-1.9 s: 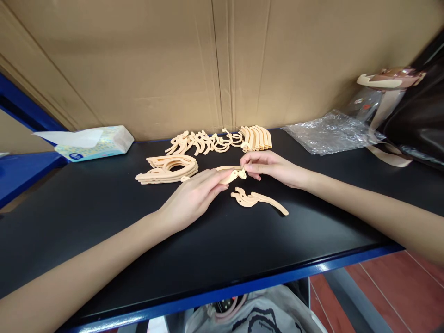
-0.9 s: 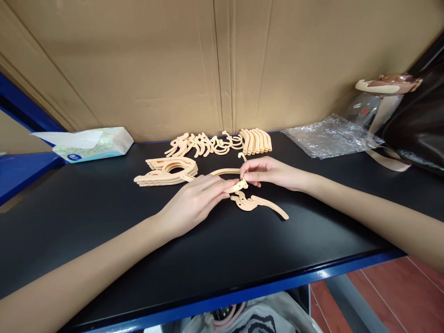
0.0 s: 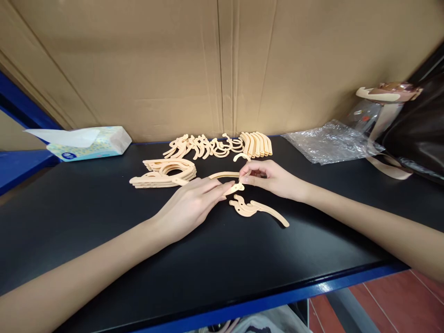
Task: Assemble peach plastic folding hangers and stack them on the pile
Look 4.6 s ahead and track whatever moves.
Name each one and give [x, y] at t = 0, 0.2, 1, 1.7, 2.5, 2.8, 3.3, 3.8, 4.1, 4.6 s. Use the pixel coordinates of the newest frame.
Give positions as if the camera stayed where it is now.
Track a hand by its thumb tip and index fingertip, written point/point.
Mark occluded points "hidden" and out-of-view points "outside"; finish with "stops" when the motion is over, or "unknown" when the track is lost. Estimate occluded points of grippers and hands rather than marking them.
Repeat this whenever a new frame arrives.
peach plastic hanger arm: [216, 196] [216, 196] [211, 201] [206, 198] [190, 209] stops
peach plastic hanger hook: [243, 157] [243, 156] [240, 159] [224, 156] [220, 160] [213, 158] stops
peach plastic hanger arm: [228, 174] [228, 174] [228, 174] [235, 174] [239, 174] [243, 178] [242, 178] [244, 180] [246, 182] [247, 189]
left hand: [224, 195]/[234, 186] [223, 195]/[233, 185] [222, 202]/[233, 186] [216, 197]/[224, 179] [218, 199]/[222, 182] [219, 187]/[216, 191] [220, 187]/[221, 183] [216, 183]/[218, 179] [214, 182]/[216, 178] [219, 184]/[222, 181]
right hand: [238, 181]/[242, 183] [238, 180]/[241, 182] [235, 181]/[234, 185] [244, 172]/[240, 176] [240, 180]/[239, 177] [241, 180]/[238, 178] [243, 174]/[240, 179] [237, 182]/[238, 180] [237, 186]/[234, 184] [236, 191]/[229, 186]

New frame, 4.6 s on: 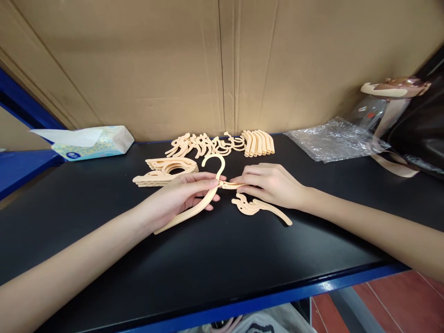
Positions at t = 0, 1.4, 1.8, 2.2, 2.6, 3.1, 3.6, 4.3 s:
peach plastic hanger arm: [193, 211] [192, 215] [192, 213] [194, 211] [196, 212] [196, 211] [197, 211] [202, 208]
peach plastic hanger arm: [250, 188] [254, 198] [254, 199] [255, 199] [255, 200] [254, 198] [248, 189] [246, 179]
left hand: [222, 182]/[224, 179] [224, 189]/[225, 190] [225, 190]/[224, 189] [227, 189]/[225, 189] [228, 189]/[225, 190] [230, 191]/[225, 192] [230, 191]/[222, 198] [234, 191]/[223, 202]
right hand: [238, 190]/[231, 185] [239, 195]/[230, 190] [239, 196]/[228, 192] [238, 196]/[230, 194] [238, 197]/[234, 199] [238, 195]/[235, 197] [237, 195]/[236, 192] [236, 190]/[237, 186]

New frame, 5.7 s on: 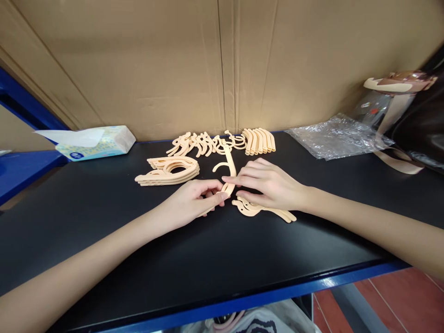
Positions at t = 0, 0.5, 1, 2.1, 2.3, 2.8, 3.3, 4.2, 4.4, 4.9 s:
peach plastic hanger arm: [212, 205] [221, 200] [243, 195] [247, 187] [247, 187] [248, 186] [243, 189] stops
peach plastic hanger hook: [222, 165] [223, 166] [237, 154] [241, 174] stops
peach plastic hanger arm: [230, 161] [231, 164] [241, 147] [241, 168] stops
peach notched hanger extension piece: [262, 207] [262, 207] [262, 207] [262, 207] [262, 207] [262, 207] [262, 207] [258, 218] [248, 218] [233, 218]
left hand: [233, 194]/[223, 207] [236, 201]/[225, 209] [233, 207]/[235, 202] [224, 192]/[231, 186] [224, 192]/[231, 186] [224, 193]/[233, 186] [231, 207]/[238, 207] [232, 207]/[240, 206] [230, 205]/[240, 198] [239, 225]/[247, 198]
right hand: [238, 193]/[224, 181] [239, 187]/[231, 184] [248, 162]/[253, 164] [254, 166]/[249, 167] [254, 165]/[249, 167] [253, 162]/[250, 166] [242, 214]/[258, 200] [241, 198]/[256, 202] [241, 190]/[254, 199] [237, 189]/[249, 201]

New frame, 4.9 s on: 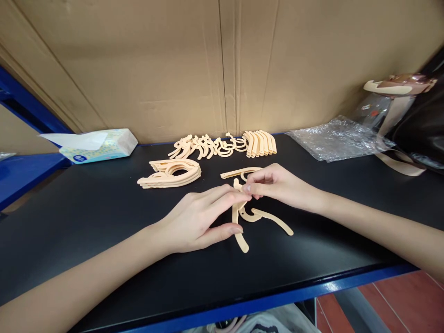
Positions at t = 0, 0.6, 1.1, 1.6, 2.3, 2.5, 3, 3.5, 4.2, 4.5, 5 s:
peach plastic hanger hook: [243, 176] [243, 176] hidden hidden hidden hidden hidden hidden hidden [251, 160] [250, 161]
peach plastic hanger arm: [243, 170] [243, 170] [243, 170] [243, 170] [243, 170] [243, 170] [243, 170] [243, 170] [249, 163] [253, 154] [253, 154]
peach notched hanger extension piece: [236, 220] [225, 213] [223, 207] [222, 203] [224, 204] [223, 205] [217, 189] [216, 190] [215, 194] [215, 198] [217, 200]
left hand: [242, 228]/[250, 201] [235, 213]/[235, 213] [229, 206]/[234, 205] [234, 205]/[239, 194] [241, 213]/[244, 204] [238, 210]/[244, 198] [226, 191]/[234, 172] [219, 191]/[223, 190] [223, 190]/[212, 204] [226, 195]/[212, 205] [233, 199]/[214, 206]
right hand: [240, 191]/[252, 203] [236, 202]/[242, 206] [239, 193]/[236, 190] [239, 194]/[239, 195] [241, 193]/[237, 195] [244, 186]/[238, 186] [243, 193]/[238, 187] [243, 194]/[245, 195] [245, 192]/[246, 194] [246, 192]/[247, 194] [240, 197]/[250, 197]

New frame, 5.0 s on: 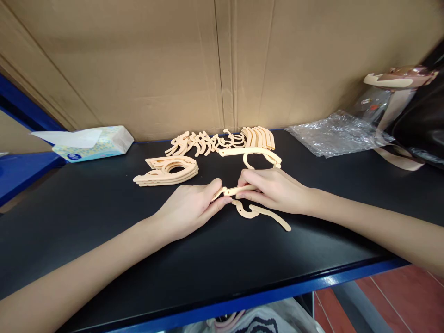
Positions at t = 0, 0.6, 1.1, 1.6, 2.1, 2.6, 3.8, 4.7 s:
peach plastic hanger arm: [250, 188] [249, 190] [250, 191] [248, 194] [245, 194] [250, 192] [250, 202] [251, 204]
peach plastic hanger hook: [246, 157] [244, 164] [243, 170] [241, 167] [241, 160] [247, 154] [240, 171] [241, 168]
peach plastic hanger arm: [248, 150] [247, 157] [246, 166] [245, 162] [245, 154] [246, 144] [239, 163] [242, 159]
peach notched hanger extension piece: [214, 197] [216, 198] [218, 200] [215, 204] [215, 204] [215, 204] hidden [235, 189]
left hand: [230, 196]/[211, 204] [229, 198]/[213, 204] [228, 200]/[212, 205] [232, 203]/[213, 205] [230, 201]/[213, 207] [230, 200]/[213, 208] [222, 206]/[228, 212] [225, 199]/[236, 186]
right hand: [237, 194]/[247, 194] [237, 197]/[246, 197] [237, 199]/[247, 199] [236, 202]/[247, 200] [239, 187]/[242, 185] [250, 160]/[253, 164] [243, 172]/[241, 176] [246, 167]/[244, 171]

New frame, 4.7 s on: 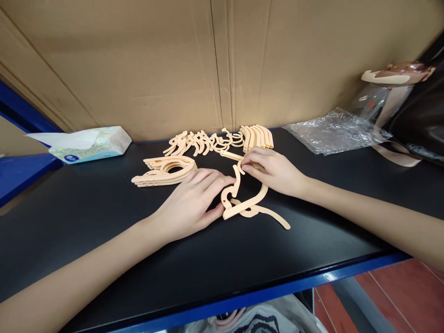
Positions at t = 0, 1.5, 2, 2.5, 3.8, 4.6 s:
peach plastic hanger arm: [250, 203] [255, 205] [246, 188] [244, 190] [214, 182] [215, 180]
peach plastic hanger hook: [240, 166] [243, 165] [245, 177] [241, 179] [231, 177] [232, 178]
peach plastic hanger arm: [241, 158] [245, 158] [243, 166] [240, 169] [235, 185] [235, 188]
peach notched hanger extension piece: [234, 188] [247, 203] [241, 182] [238, 183] [222, 173] [223, 173]
left hand: [224, 198]/[234, 185] [241, 233]/[237, 207] [223, 189]/[215, 189] [220, 185]/[215, 183] [227, 192]/[228, 178] [227, 194]/[227, 178]
right hand: [245, 165]/[242, 170] [246, 162]/[246, 168] [243, 168]/[251, 174] [240, 173]/[245, 178] [238, 184]/[232, 183] [238, 190]/[238, 193]

